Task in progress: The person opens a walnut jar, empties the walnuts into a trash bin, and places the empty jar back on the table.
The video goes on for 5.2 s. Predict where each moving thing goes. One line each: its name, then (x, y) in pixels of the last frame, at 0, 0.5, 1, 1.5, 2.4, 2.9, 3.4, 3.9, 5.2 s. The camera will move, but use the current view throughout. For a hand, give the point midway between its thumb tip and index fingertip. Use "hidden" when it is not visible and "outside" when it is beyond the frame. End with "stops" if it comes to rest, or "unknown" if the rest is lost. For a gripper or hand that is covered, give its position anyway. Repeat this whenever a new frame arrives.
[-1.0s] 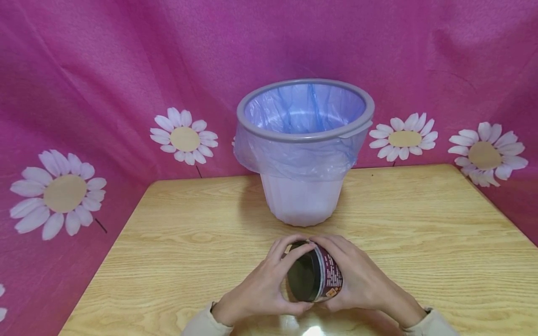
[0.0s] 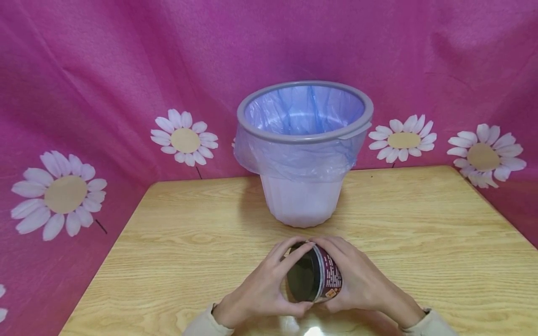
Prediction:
left hand: (312, 268) (313, 269) (316, 274) (316, 274) (318, 276) (319, 274) (318, 280) stops

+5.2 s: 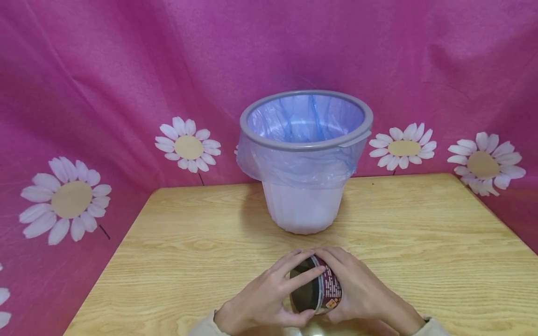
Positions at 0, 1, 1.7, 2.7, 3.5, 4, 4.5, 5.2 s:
left hand: (320, 285) (317, 283) (315, 282) (319, 284) (317, 281) (314, 278) stops

